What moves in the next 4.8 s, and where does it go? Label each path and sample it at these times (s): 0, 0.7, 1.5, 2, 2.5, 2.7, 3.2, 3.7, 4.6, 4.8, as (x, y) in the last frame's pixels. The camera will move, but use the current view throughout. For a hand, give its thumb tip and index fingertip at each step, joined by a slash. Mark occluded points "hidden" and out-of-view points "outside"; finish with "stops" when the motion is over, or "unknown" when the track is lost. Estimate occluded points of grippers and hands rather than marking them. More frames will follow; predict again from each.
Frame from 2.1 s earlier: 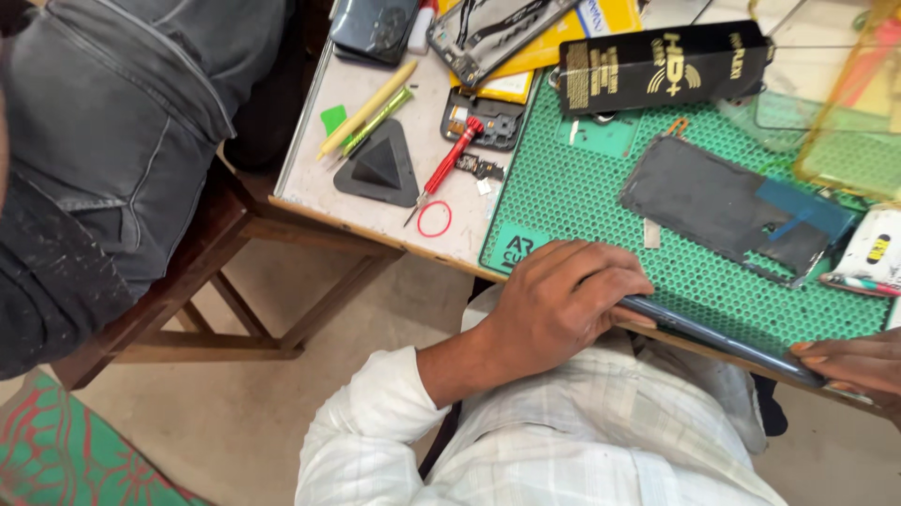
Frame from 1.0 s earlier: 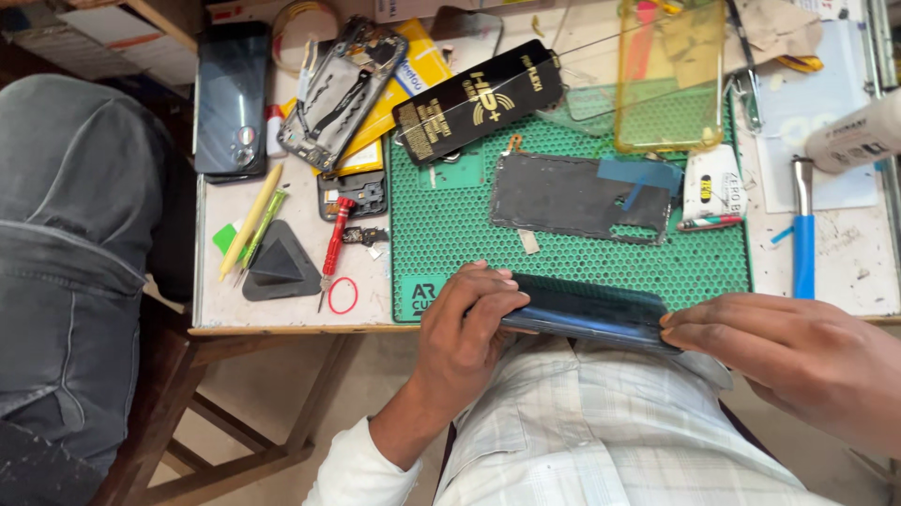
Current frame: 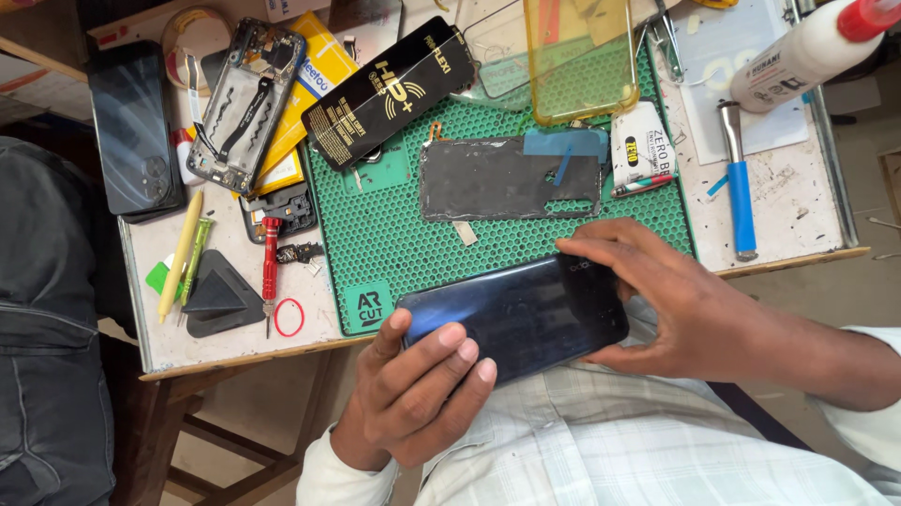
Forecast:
dark blue smartphone: (514, 320) (520, 380) (457, 256) (436, 265) (434, 242) (448, 253) (431, 243) (428, 247) (446, 232) (445, 233)
black HD+ screen protector sheet: (389, 93) (389, 93) (389, 93) (396, 84) outside (588, 37) (552, 84) (539, 76) (550, 112) (556, 119)
left hand: (473, 365)/(482, 367) (487, 366)/(577, 280) (477, 260)/(370, 180) (430, 257)/(396, 172) (439, 231)/(409, 171) (453, 237)/(433, 194) (442, 222)/(409, 204) (426, 199)/(364, 192) (436, 219)/(399, 193) (445, 234)/(404, 201)
right hand: (593, 365)/(559, 244) (603, 338)/(555, 326) (508, 126)/(471, 55) (466, 58)/(448, 43) (543, 102)/(550, 60) (518, 145)/(530, 75) (458, 162)/(469, 134) (456, 164)/(471, 128) (461, 177)/(461, 155) (459, 171)/(466, 161)

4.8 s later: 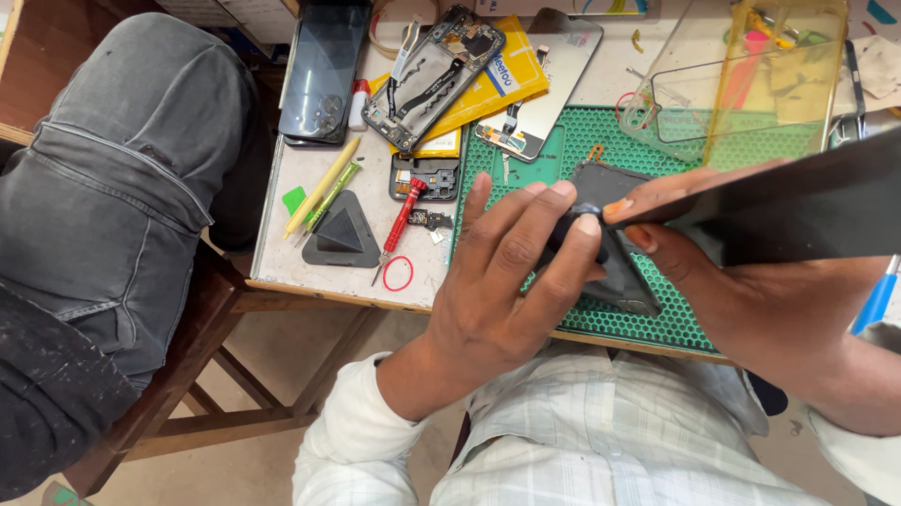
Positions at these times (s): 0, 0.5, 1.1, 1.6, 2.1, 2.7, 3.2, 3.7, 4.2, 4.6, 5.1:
dark blue smartphone: (608, 267) (605, 274) (606, 254) (574, 261) (566, 262) (573, 260) (600, 255) (608, 253) (597, 243) (609, 245) (641, 256)
black HD+ screen protector sheet: (781, 204) (780, 231) (784, 184) (766, 207) (774, 271) (784, 199) (834, 157) (841, 165) (779, 148) (798, 148) (800, 189)
left hand: (598, 267)/(591, 226) (598, 267)/(574, 233) (614, 260)/(584, 216) (588, 245)/(590, 204) (595, 226)/(588, 193) (597, 223)/(590, 190) (620, 235)/(622, 194) (633, 233)/(633, 191) (631, 218)/(628, 184) (641, 220)/(639, 188) (650, 231)/(654, 191)
right hand: (641, 217)/(654, 210) (634, 239)/(647, 233) (640, 227)/(663, 199) (637, 247)/(649, 209) (631, 219)/(651, 206) (624, 215)/(647, 197) (650, 219)/(667, 195) (663, 209)/(670, 198) (675, 183)/(685, 162) (671, 191)/(690, 163) (678, 205)/(683, 206)

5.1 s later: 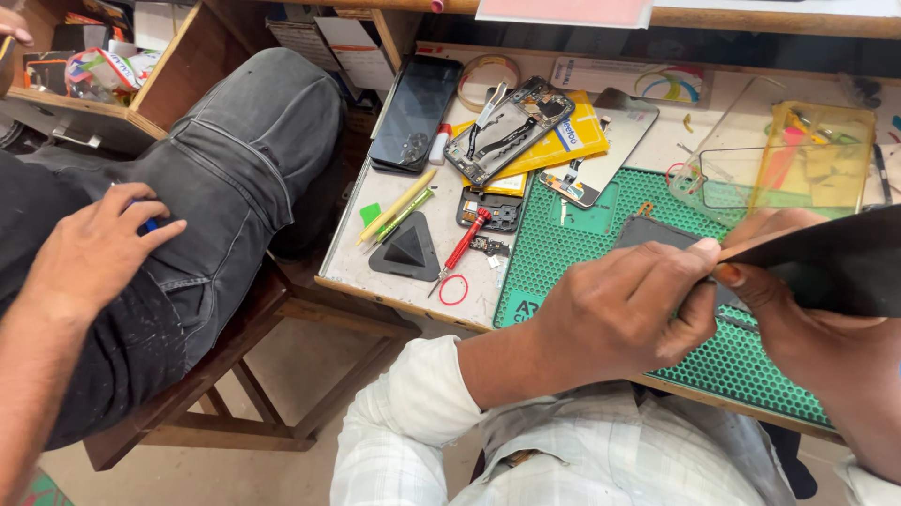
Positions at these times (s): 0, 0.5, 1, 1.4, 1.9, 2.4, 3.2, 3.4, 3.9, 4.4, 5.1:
dark blue smartphone: (690, 298) (721, 288) (749, 286) (708, 301) (722, 310) (709, 308) (749, 287) (763, 287) (757, 307) (791, 286) (784, 305)
black HD+ screen protector sheet: (831, 260) (844, 280) (809, 245) (861, 168) outside (710, 236) (746, 202) (757, 189) outside outside outside
left hand: (698, 279)/(706, 243) (739, 283)/(731, 253) (789, 304)/(752, 263) (734, 289)/(725, 242) (733, 293)/(747, 251) (726, 294)/(676, 271) (747, 293)/(763, 269) (744, 283)/(786, 265) (756, 284)/(790, 258) (782, 296)/(806, 265) (761, 291)/(789, 259)
right hand: (721, 264)/(726, 267) (745, 271)/(744, 250) (775, 278)/(770, 250) (769, 262)/(783, 231) (793, 275)/(804, 244) (790, 271)/(783, 245) (802, 294)/(821, 252) (816, 289)/(810, 268) (823, 279)/(834, 238) (805, 278)/(829, 260) (782, 294)/(807, 270)

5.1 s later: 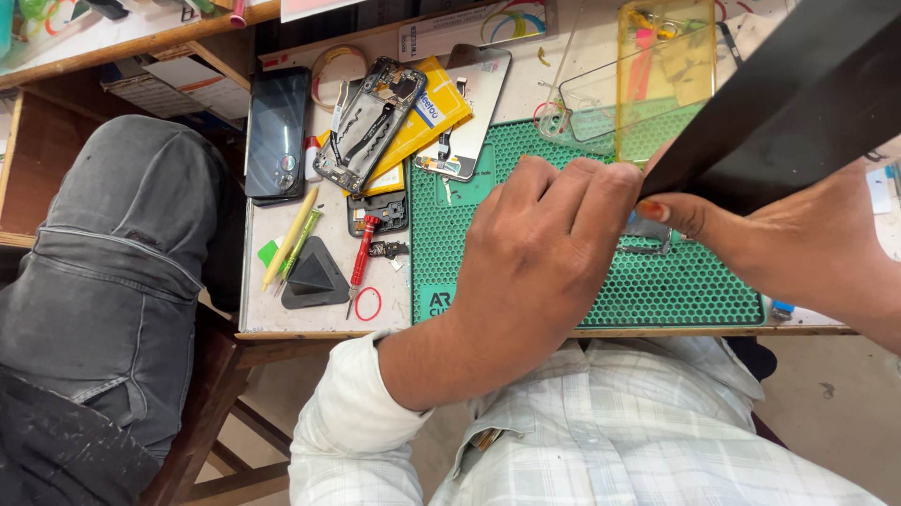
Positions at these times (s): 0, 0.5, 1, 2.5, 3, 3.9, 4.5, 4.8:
dark blue smartphone: (629, 225) (598, 217) (583, 218) (599, 265) (600, 270) (627, 238) (653, 235) (660, 239)
black HD+ screen protector sheet: (781, 112) (773, 108) (758, 117) (795, 309) (792, 309) (801, 145) (815, 125) (857, 159)
left hand: (611, 216)/(617, 180) (602, 213)/(600, 176) (599, 210)/(603, 165) (633, 275)/(605, 264) (653, 276)/(573, 256) (723, 242)/(598, 240) (722, 256)/(623, 205) (629, 264)/(703, 191)
right hand: (646, 206)/(663, 175) (641, 199)/(658, 160) (638, 196)/(659, 155) (637, 286)/(642, 281) (666, 296)/(664, 282) (721, 206)/(722, 198) (733, 210)/(723, 191) (766, 217)/(767, 199)

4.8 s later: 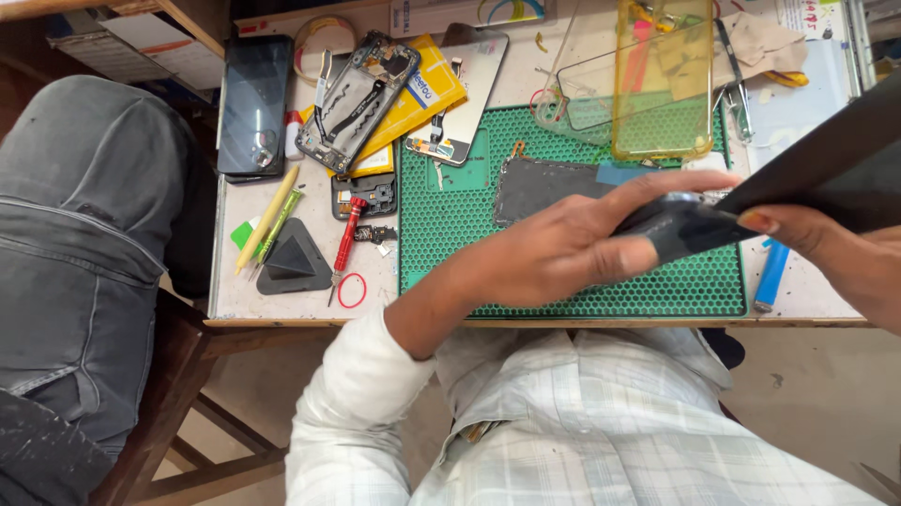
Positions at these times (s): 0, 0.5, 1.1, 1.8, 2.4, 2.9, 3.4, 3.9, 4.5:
dark blue smartphone: (662, 232) (646, 354) (615, 399) (613, 405) (572, 426) (589, 424) (596, 428) (591, 390) (483, 293)
black HD+ screen protector sheet: (831, 166) (825, 314) (828, 401) (833, 425) (783, 477) (797, 459) (741, 483) (758, 469) (526, 102)
left hand: (636, 255)/(701, 187) (627, 350)/(672, 338) (611, 396)/(630, 384) (615, 409)/(632, 384) (627, 488)/(621, 388) (634, 480)/(631, 395) (631, 486)/(625, 403) (633, 460)/(620, 336) (559, 332)/(450, 239)
right hand: (745, 217)/(746, 200) (697, 367)/(693, 346) (643, 411)/(650, 394) (649, 409)/(653, 397) (689, 467)/(667, 430) (699, 464)/(664, 430) (707, 478)/(664, 441) (773, 442)/(731, 405) (574, 133)/(566, 71)

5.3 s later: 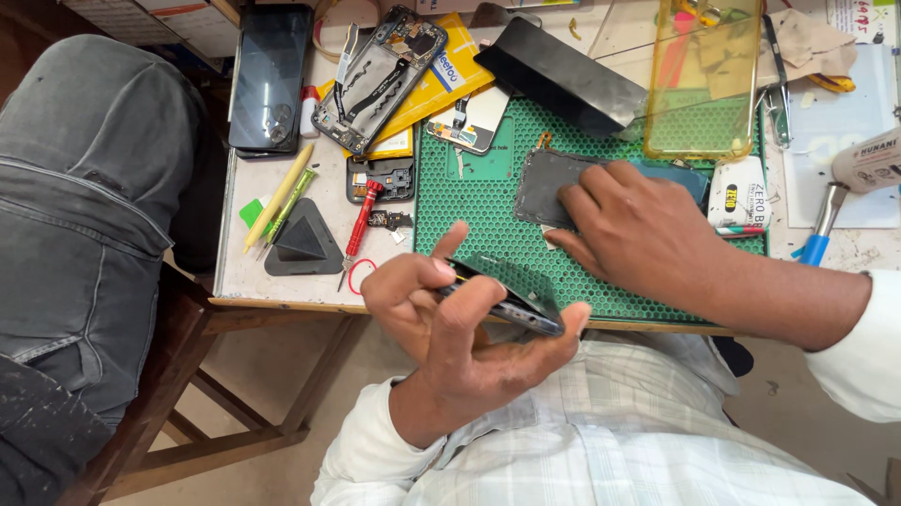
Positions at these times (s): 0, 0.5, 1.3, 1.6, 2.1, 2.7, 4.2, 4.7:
dark blue smartphone: (504, 292) (515, 301) (513, 310) (525, 314) (540, 320) (542, 315) (560, 276) (559, 272)
small metal blade: (549, 235) (574, 237) (578, 235) (594, 270) (637, 365) (623, 354) (598, 278) (597, 281)
dark gray phone back panel: (598, 194) (607, 192) (610, 164) stops
left hand: (585, 313)/(491, 289) (586, 318)/(509, 310) (593, 347)/(528, 338) (619, 356)/(544, 353) (644, 345)/(582, 360) (649, 343)/(598, 354) (624, 287)/(567, 274) (619, 293)/(566, 271)
right hand: (553, 237)/(583, 208) (597, 274)/(585, 249) (581, 251)/(601, 231) (589, 260)/(589, 245) (656, 388)/(662, 365) (677, 390)/(638, 356) (630, 290)/(629, 261) (614, 288)/(631, 269)

